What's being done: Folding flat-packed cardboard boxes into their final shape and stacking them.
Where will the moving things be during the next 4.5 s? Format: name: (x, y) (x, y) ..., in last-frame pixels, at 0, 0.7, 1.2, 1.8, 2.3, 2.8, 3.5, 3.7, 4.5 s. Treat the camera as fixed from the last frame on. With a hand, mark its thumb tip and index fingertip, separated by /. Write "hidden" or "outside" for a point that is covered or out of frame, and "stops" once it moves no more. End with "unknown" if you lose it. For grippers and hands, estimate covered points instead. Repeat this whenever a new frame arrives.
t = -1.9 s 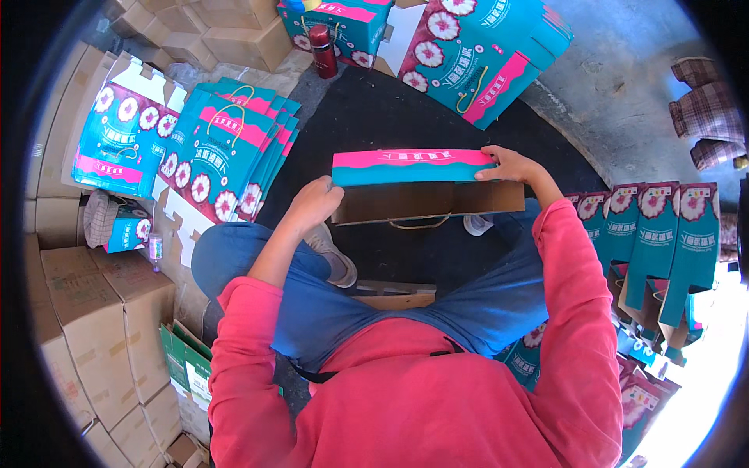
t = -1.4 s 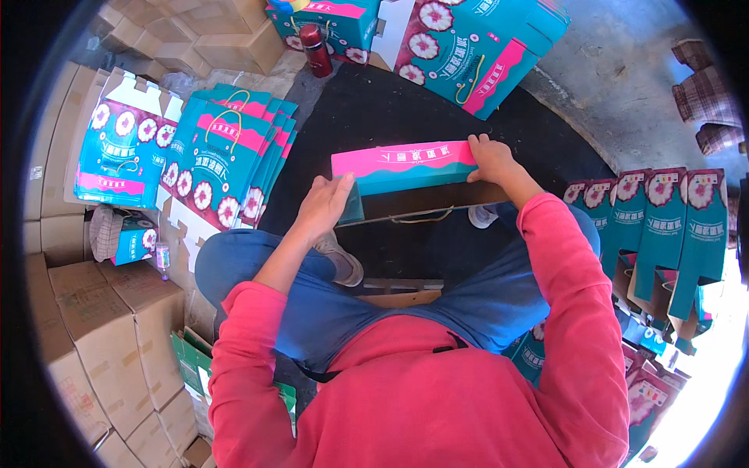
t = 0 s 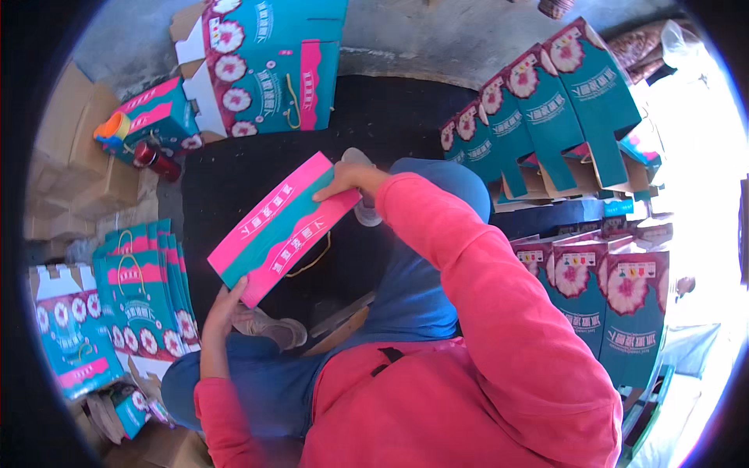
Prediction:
teal and pink cardboard gift box: (284, 229) (278, 208) (335, 153) (409, 141) (417, 161) (428, 164) (422, 159) (410, 159) (414, 172)
left hand: (243, 273)/(240, 273) (240, 252)/(240, 257) (277, 213)/(269, 204) (335, 203)/(333, 195) (368, 216)/(364, 206) (382, 210)/(379, 200) (386, 196)/(371, 177) (374, 195)/(359, 174) (361, 247)/(361, 238)
right hand: (316, 203)/(343, 177) (312, 172)/(333, 153) (382, 119)/(399, 88) (464, 137)/(463, 134) (468, 178)/(460, 182) (476, 185)/(476, 188) (468, 156)/(481, 151) (459, 149)/(469, 150) (477, 149)/(475, 157)

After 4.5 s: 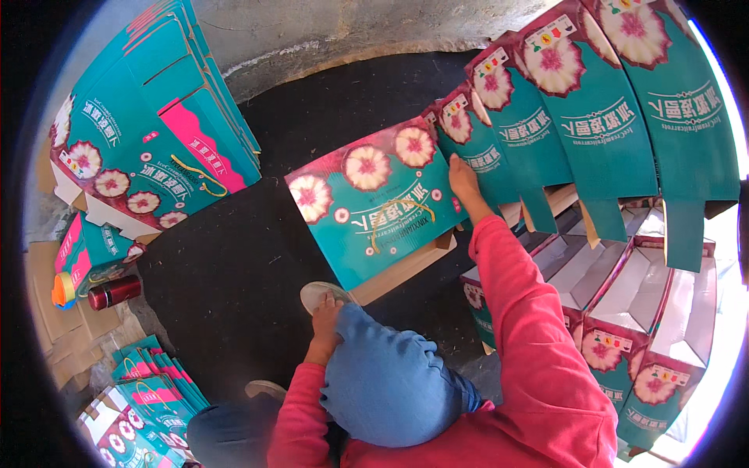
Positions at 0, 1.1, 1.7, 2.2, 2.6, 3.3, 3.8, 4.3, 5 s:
teal and pink cardboard gift box: (377, 205) (418, 183) (430, 192) (434, 187) (405, 170) stops
teal and pink cardboard gift box: (156, 415) (156, 415) (156, 415) (156, 415) (156, 415) (156, 415) (156, 415) (179, 427) (164, 441)
left hand: (344, 312)/(340, 300) (382, 219)/(356, 199) (327, 308)/(324, 296) (306, 357)/(304, 343) (285, 415)/(274, 394) outside (215, 439)/(215, 433) (211, 432)/(209, 425) (183, 465)/(182, 457)
right hand: (454, 150)/(453, 157) (419, 197)/(431, 172) (386, 246)/(406, 206) (394, 224)/(404, 183) (354, 247)/(359, 210) (257, 443)/(232, 433) (245, 431)/(221, 416) (240, 422)/(219, 406) (245, 418)/(222, 401)

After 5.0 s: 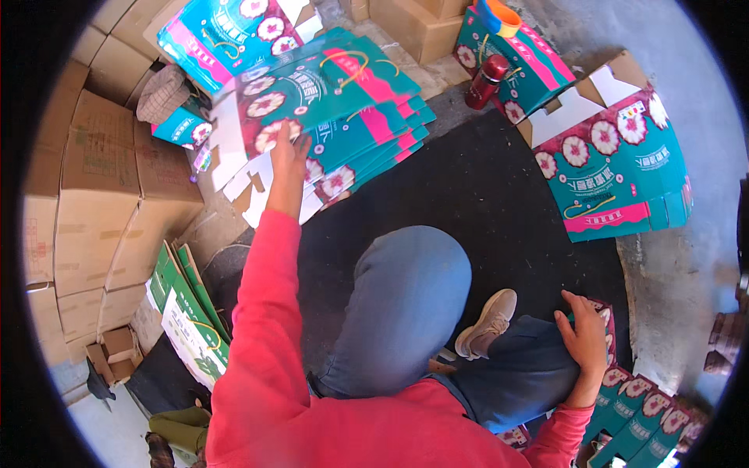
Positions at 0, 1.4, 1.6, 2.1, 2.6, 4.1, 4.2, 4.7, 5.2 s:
teal and pink cardboard gift box: (307, 94) (564, 259) (576, 274) (576, 261) (592, 277) (588, 285) (590, 286) (575, 274) (548, 264)
left hand: (282, 118)/(291, 119) (539, 281)/(567, 220) (539, 342)/(572, 274) (571, 280)/(590, 235) (523, 323)/(573, 301) (560, 353)/(581, 338) (561, 358)/(582, 342) (530, 343)/(546, 330) (512, 297)/(527, 275)
right hand: (561, 313)/(569, 291) (610, 293)/(593, 294) (616, 273)/(599, 269) (622, 261)/(606, 261) (651, 253)/(638, 259) (632, 276)/(629, 280) (629, 278)/(628, 279) (675, 276)/(646, 259) (628, 282)/(614, 259)

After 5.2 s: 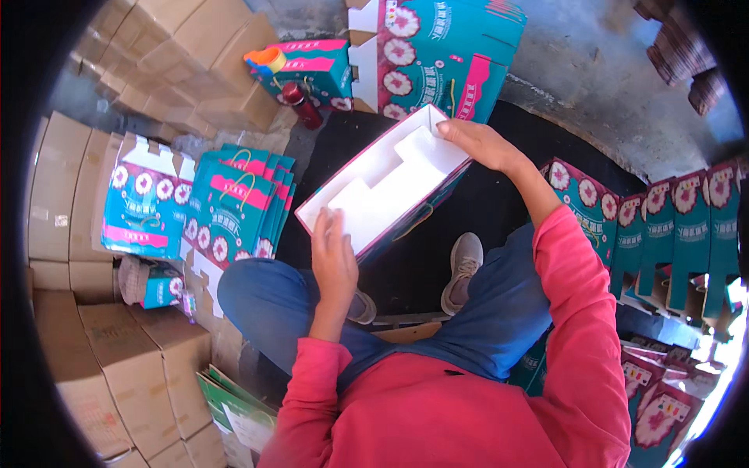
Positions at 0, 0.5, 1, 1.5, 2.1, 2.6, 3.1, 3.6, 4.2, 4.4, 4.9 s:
teal and pink cardboard gift box: (386, 185) (382, 183) (370, 192) (409, 211) (361, 163) (396, 185) (390, 190) (403, 186) (403, 189) (401, 189) (391, 193)
left hand: (347, 233)/(337, 210) (381, 239)/(361, 214) (365, 241)/(342, 214) (301, 222)/(325, 219) (286, 231)/(291, 210) (317, 230)/(324, 224) (350, 214)/(331, 212) (342, 217)/(332, 202) (320, 228)/(315, 209) (323, 226)/(321, 206) (324, 219)/(324, 207)
right hand: (443, 128)/(442, 125) (433, 202)/(415, 164) (429, 165)/(431, 141) (466, 121)/(458, 143) (469, 101)/(455, 116) (465, 136)/(458, 139) (434, 155)/(432, 151) (432, 124)/(444, 136) (441, 134)/(447, 122) (435, 127)/(450, 117) (443, 173)/(431, 128)

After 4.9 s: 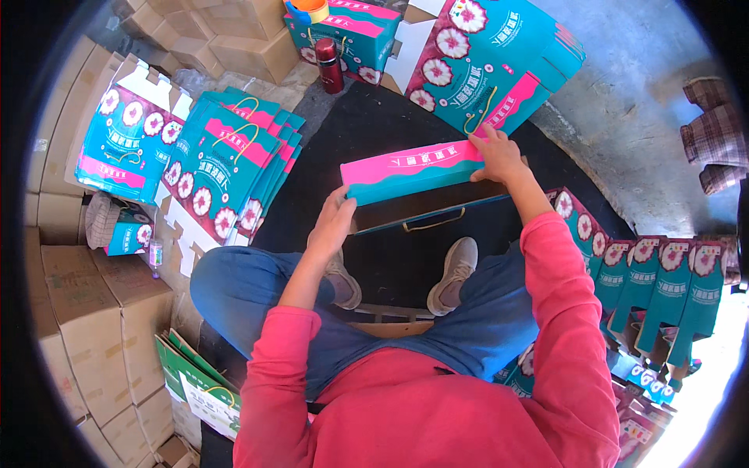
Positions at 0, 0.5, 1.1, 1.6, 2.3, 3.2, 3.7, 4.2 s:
teal and pink cardboard gift box: (424, 185) (428, 191) (435, 184) (435, 181) (438, 179) (589, 243) (594, 248) (600, 242)
left hand: (350, 196)/(348, 181) (373, 205)/(350, 176) (380, 207)/(364, 179) (383, 197)/(364, 176) (364, 173)/(364, 178) (545, 250)/(557, 222) (544, 273)/(553, 249) (487, 264)/(487, 243)
right hand: (476, 177)/(475, 130) (468, 176)/(463, 133) (510, 178)/(502, 179) (502, 202)/(502, 183) (491, 175)/(507, 162) (610, 306)/(602, 301) (588, 275)/(607, 279) (566, 247)/(587, 233)

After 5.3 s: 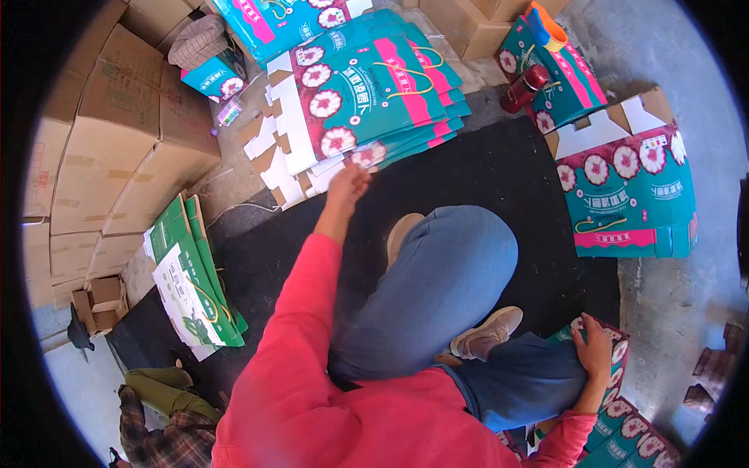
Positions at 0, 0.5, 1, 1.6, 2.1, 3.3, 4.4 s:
teal and pink cardboard gift box: (355, 96) (351, 91) (358, 74) (545, 153) (594, 252) (595, 251) (593, 259)
left hand: (358, 165)/(362, 164) (327, 144)/(337, 147) (327, 103)/(331, 106) (496, 134)/(492, 105) (525, 155)/(524, 120) (499, 254)/(538, 250) outside
right hand: (575, 329)/(586, 311) (575, 323)/(583, 305) (575, 321)/(583, 304) (620, 318)/(649, 298) (622, 321)/(623, 313) (638, 290)/(636, 284) (635, 287)/(635, 280)

